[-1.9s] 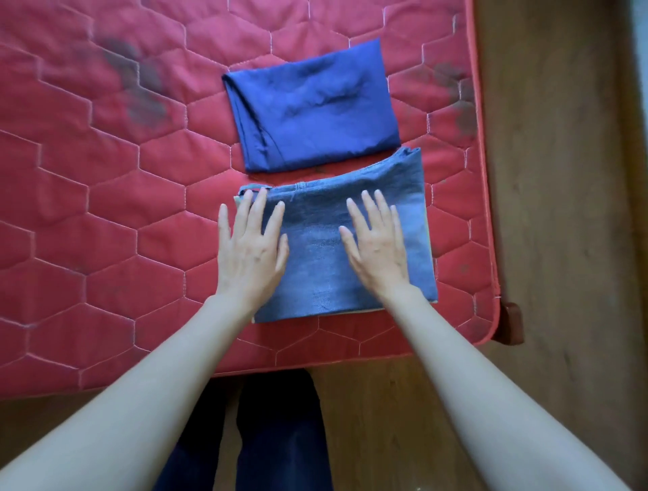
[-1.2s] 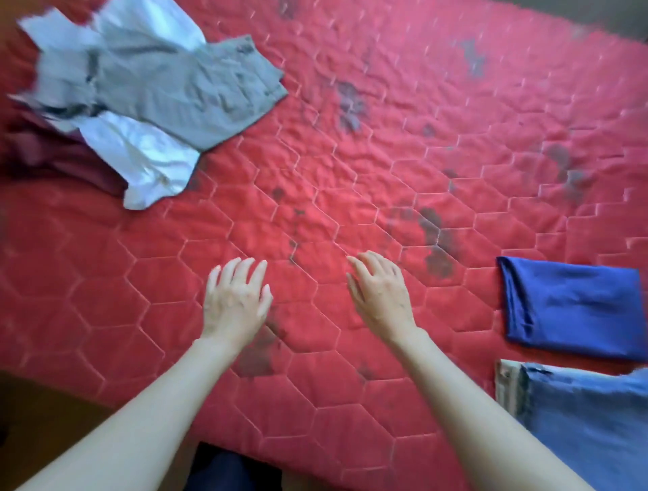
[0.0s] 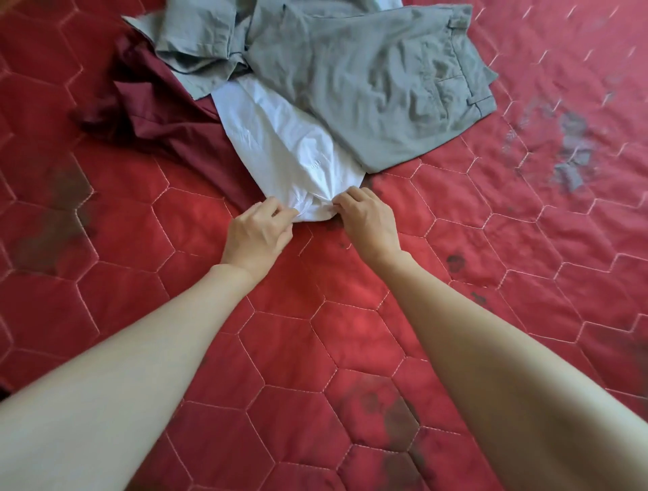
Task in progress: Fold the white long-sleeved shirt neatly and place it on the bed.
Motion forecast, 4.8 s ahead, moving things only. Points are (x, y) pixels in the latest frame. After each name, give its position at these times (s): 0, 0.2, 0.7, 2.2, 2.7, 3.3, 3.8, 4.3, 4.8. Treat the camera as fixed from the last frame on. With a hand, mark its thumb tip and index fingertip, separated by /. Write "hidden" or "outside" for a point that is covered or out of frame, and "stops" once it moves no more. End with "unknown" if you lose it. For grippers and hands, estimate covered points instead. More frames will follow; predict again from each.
white long-sleeved shirt: (287, 150) (295, 182) (349, 436) (381, 374) hidden hidden hidden hidden hidden
left hand: (282, 227)/(287, 222) (301, 267)/(301, 258) outside (462, 408)/(443, 399) unknown
right hand: (342, 208)/(339, 208) (361, 241)/(359, 241) outside outside unknown

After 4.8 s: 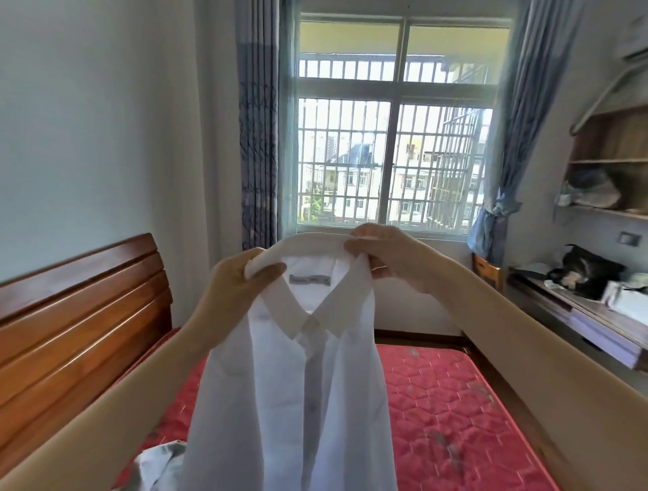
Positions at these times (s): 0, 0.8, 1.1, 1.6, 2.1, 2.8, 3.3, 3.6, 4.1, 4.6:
white long-sleeved shirt: (302, 375) (294, 377) (313, 385) (307, 388) (307, 403) (358, 392) (357, 421) (354, 462) outside outside
left hand: (288, 265)/(284, 270) (289, 259)/(286, 278) (295, 241)/(307, 267) (313, 270)/(313, 276) (276, 370)/(269, 369) (354, 433)/(311, 394) (312, 433)/(316, 410) (298, 442)/(301, 450) outside outside
right hand: (342, 244)/(342, 247) (336, 272)/(341, 275) (302, 259)/(297, 269) (311, 272)/(312, 259) (340, 250)/(342, 244) (339, 268)/(349, 267) (371, 289)/(382, 291) (386, 327)/(395, 328) (479, 434)/(480, 426) (462, 411)/(462, 413)

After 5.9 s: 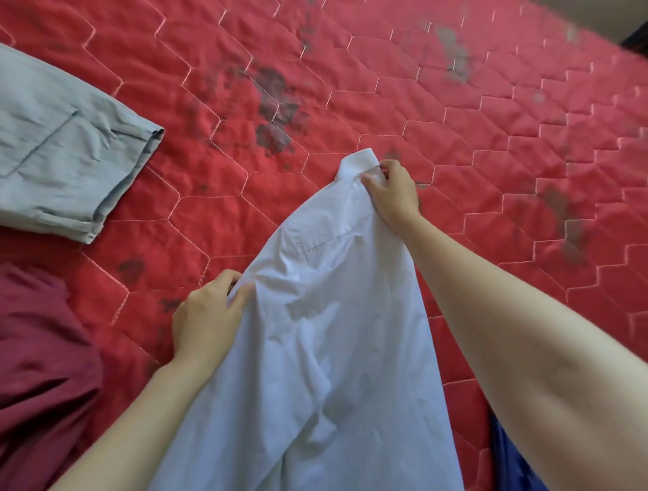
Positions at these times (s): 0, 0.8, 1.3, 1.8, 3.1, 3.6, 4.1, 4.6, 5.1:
white long-sleeved shirt: (329, 349) (334, 377) (328, 440) (331, 489) outside outside outside outside outside
left hand: (249, 279)/(244, 285) (193, 299)/(173, 257) outside outside outside outside outside outside outside
right hand: (365, 176)/(375, 168) (402, 247)/(408, 236) outside/(431, 468) outside outside outside outside outside outside

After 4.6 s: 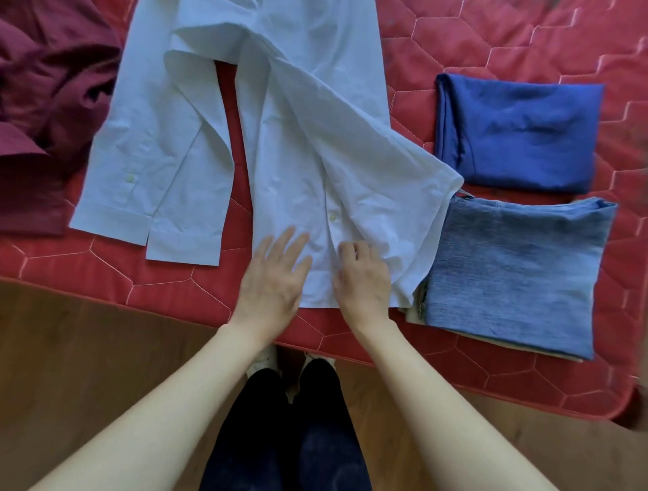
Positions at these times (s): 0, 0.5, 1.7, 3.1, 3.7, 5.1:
white long-sleeved shirt: (299, 147) (301, 151) (305, 139) (291, 141) (287, 149) (276, 186)
left hand: (289, 277)/(301, 255) (328, 285)/(325, 289) (349, 227)/(342, 236) (288, 229)/(276, 230) (260, 241)/(254, 269) (263, 254)/(251, 222)
right hand: (347, 275)/(345, 263) (397, 243)/(391, 230) (360, 301)/(362, 298) (389, 210)/(400, 184) (369, 231)/(389, 229) (334, 263)/(341, 235)

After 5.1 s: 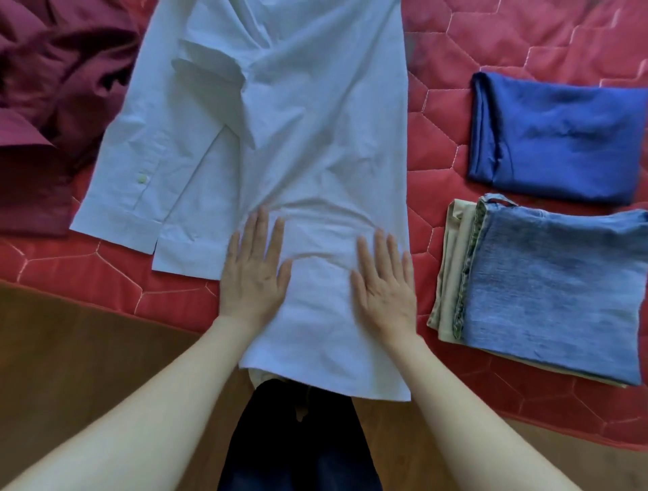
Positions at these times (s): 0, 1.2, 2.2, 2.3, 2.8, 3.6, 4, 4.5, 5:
white long-sleeved shirt: (299, 187) (303, 113) (293, 113) (293, 113) (281, 107) (286, 126) (171, 37) (12, 14) (63, 40)
left hand: (283, 261)/(271, 225) (272, 59)/(254, 31) (176, 158)/(158, 110) (156, 187)/(144, 140) (119, 170)/(117, 178) (184, 187)/(169, 193) outside outside outside
right hand: (359, 272)/(366, 243) (350, 47)/(355, 12) (216, 160)/(221, 114) (188, 208)/(198, 160) (118, 243)/(149, 166) (259, 127)/(284, 115) outside outside outside

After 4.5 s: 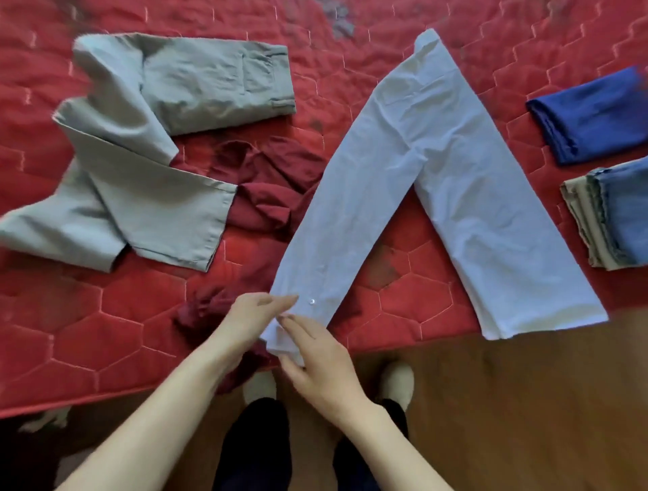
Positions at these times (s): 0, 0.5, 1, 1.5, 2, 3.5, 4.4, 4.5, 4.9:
white long-sleeved shirt: (446, 192) (436, 194) (443, 195) (474, 186) (494, 185) (456, 163) (448, 160) (449, 160) (443, 168)
left hand: (294, 298)/(284, 320) (281, 308)/(286, 315) (259, 297)/(261, 305) (356, 217)/(362, 220) (542, 146)/(535, 108) (432, 180)/(427, 160) (422, 170)/(411, 168) (415, 175)/(412, 174) (438, 147)/(425, 140)
right hand: (281, 353)/(277, 312) (323, 327)/(312, 328) (310, 332)/(319, 320) (375, 251)/(373, 243) (642, 91)/outside (396, 103)/(399, 98) (371, 92)/(373, 97) stops

